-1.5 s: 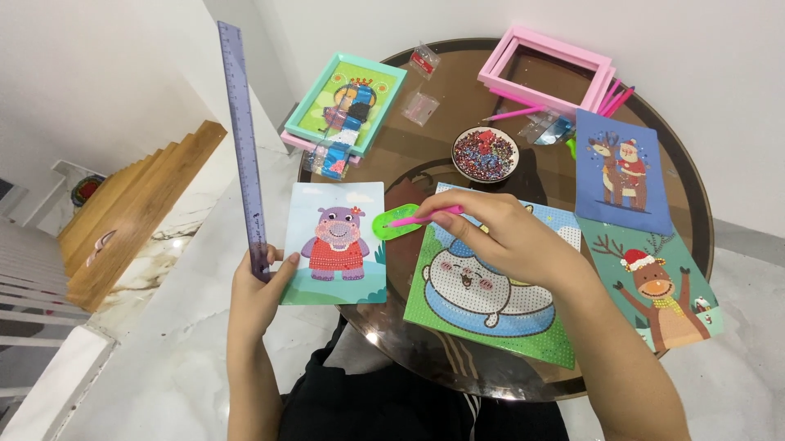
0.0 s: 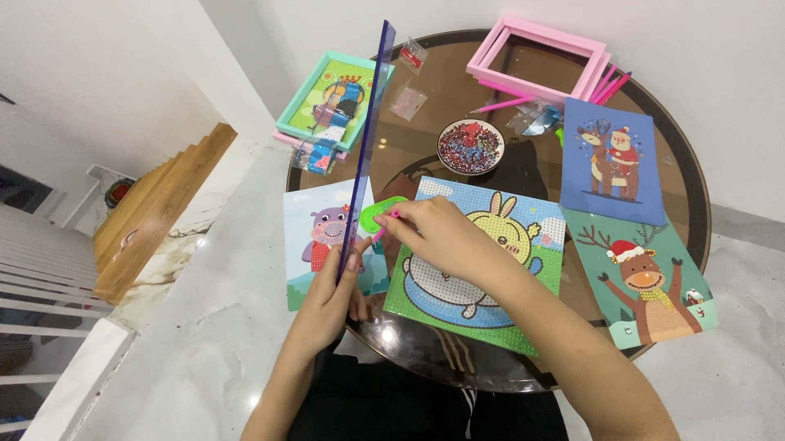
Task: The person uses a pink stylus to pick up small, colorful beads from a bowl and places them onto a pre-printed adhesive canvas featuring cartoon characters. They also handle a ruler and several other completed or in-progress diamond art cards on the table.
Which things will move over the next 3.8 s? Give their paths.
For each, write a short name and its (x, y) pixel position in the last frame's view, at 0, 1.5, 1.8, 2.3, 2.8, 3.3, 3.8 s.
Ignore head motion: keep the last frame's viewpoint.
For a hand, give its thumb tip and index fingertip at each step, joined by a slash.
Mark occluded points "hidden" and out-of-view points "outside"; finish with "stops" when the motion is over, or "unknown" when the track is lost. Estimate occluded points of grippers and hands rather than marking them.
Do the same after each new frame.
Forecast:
translucent purple ruler: (367, 149) (372, 165) (364, 157) (382, 146) (402, 169) (383, 171) (387, 172)
pink stylus pen: (391, 222) (393, 224) (486, 137) (528, 119) (515, 128) (512, 126) (508, 129)
left hand: (356, 250)/(374, 260) (354, 262)/(366, 272) (349, 264)/(366, 265) (371, 266)/(393, 254) (390, 289)/(402, 300) (378, 291)/(394, 299) (380, 292)/(395, 299)
right hand: (385, 225)/(380, 231) (392, 223)/(387, 232) (500, 116)/(481, 136) (528, 104)/(518, 117) (510, 112)/(506, 130) (506, 114)/(502, 127) (503, 116)/(500, 128)

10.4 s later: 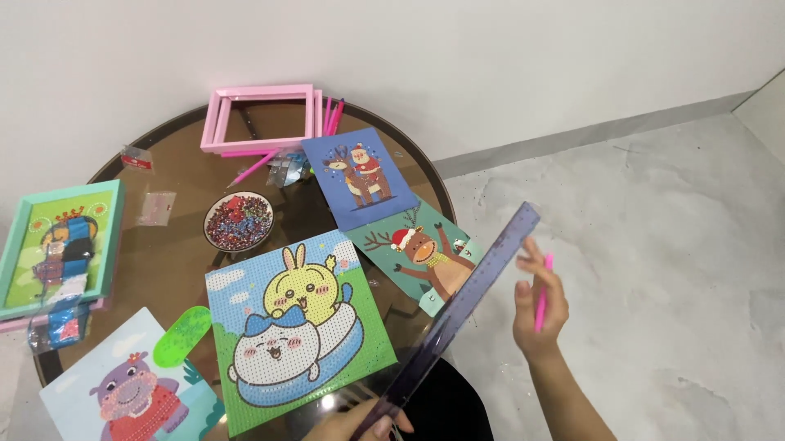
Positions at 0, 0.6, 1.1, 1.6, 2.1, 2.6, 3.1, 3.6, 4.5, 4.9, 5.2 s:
translucent purple ruler: (451, 321) (438, 325) (429, 330) (424, 336) (424, 336) (423, 335) (423, 332) (425, 332) (422, 333) (415, 331) (414, 335)
pink stylus pen: (543, 292) (516, 302) (462, 318) (451, 317) (436, 266) (435, 263) (427, 269) (430, 265) (426, 273) (467, 261) (473, 246)
left hand: (393, 411)/(406, 429) (437, 405)/(457, 396) (436, 399)/(453, 398) (430, 405)/(453, 401) (433, 407)/(453, 397) (432, 408)/(451, 398) (433, 406)/(452, 396) (434, 406)/(454, 401) (438, 412)/(451, 412) stops
right hand: (520, 283)/(518, 268) (482, 292)/(488, 278) (434, 362)/(428, 306) (426, 366)/(418, 310) (438, 332)/(415, 268) (439, 276)/(415, 266) (425, 276)/(407, 267) (428, 274)/(410, 266) (451, 280)/(403, 270) (452, 344)/(440, 256) (453, 304)/(452, 237)

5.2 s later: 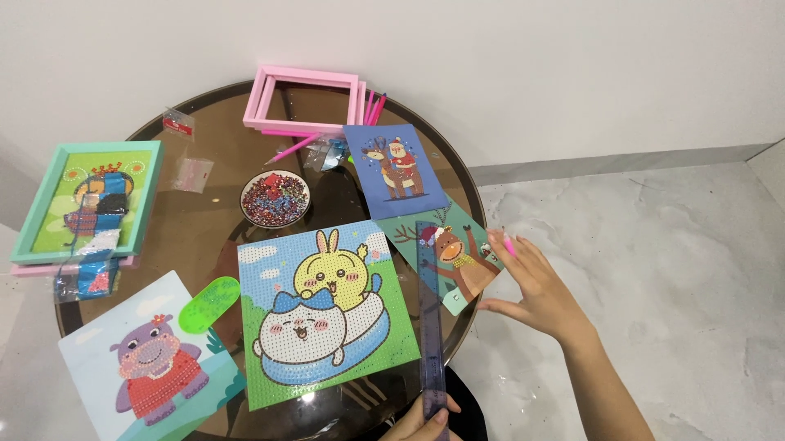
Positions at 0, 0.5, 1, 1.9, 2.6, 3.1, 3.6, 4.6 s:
pink stylus pen: (510, 249) (466, 179) (430, 157) (430, 157) (452, 144) (462, 128) (420, 135) (464, 269)
blue Santa picture card: (395, 170) (395, 170) (394, 169) (387, 173) (386, 175) (384, 149) (352, 162) (358, 167)
right hand: (481, 304)/(491, 237) (427, 196)/(449, 156) (396, 184)/(425, 149) (400, 186)/(425, 151) (418, 157)/(441, 142) (427, 138)/(450, 124) (387, 148)/(410, 132) (437, 309)/(434, 239)

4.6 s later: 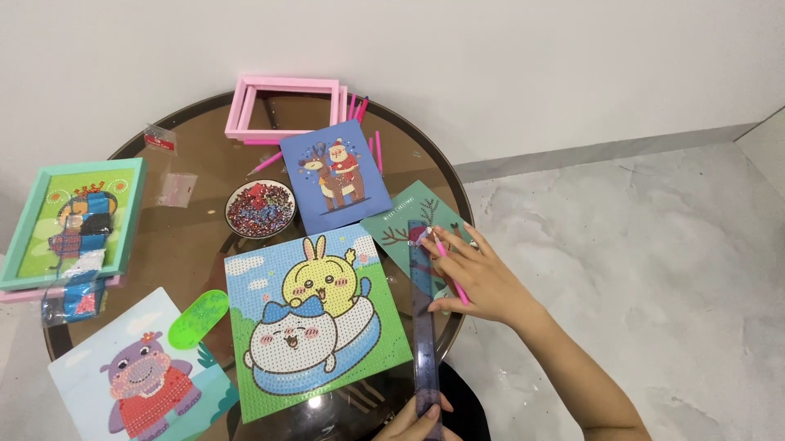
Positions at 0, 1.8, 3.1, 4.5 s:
translucent purple ruler: hidden hidden (289, 183) (11, 276)
pink stylus pen: (451, 269) (548, 254) (489, 251) (321, 157)
right hand: (426, 311)/(420, 241) (526, 274)/(522, 252) (476, 252)/(459, 228) (306, 154)/(291, 159)

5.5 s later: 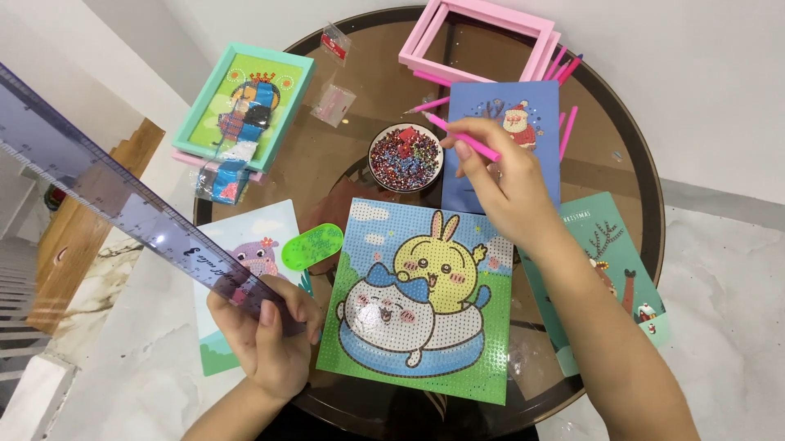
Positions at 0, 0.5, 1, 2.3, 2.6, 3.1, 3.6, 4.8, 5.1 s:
translucent purple ruler: (129, 206) (134, 202) (121, 219) (396, 151) (445, 160) (483, 188) (496, 178) stops
pink stylus pen: (464, 138) (458, 153) (462, 155) (571, 111) (575, 110) (550, 109) (581, 94) (575, 97) (573, 102)
left hand: (270, 304)/(244, 276) (278, 307)/(249, 281) (264, 312)/(240, 288) (347, 282)/(358, 264) (361, 295)/(372, 258) (335, 337)/(366, 296) (321, 406)/(322, 361) (330, 427)/(336, 364) (331, 427)/(336, 365)
right hand: (461, 148)/(448, 132) (452, 157)/(443, 155) (455, 156)/(447, 159) (482, 145)/(522, 99) (487, 140)/(506, 108) (521, 121)/(512, 103) (543, 102)/(546, 80) (532, 107)/(536, 85) (529, 108)/(536, 84)

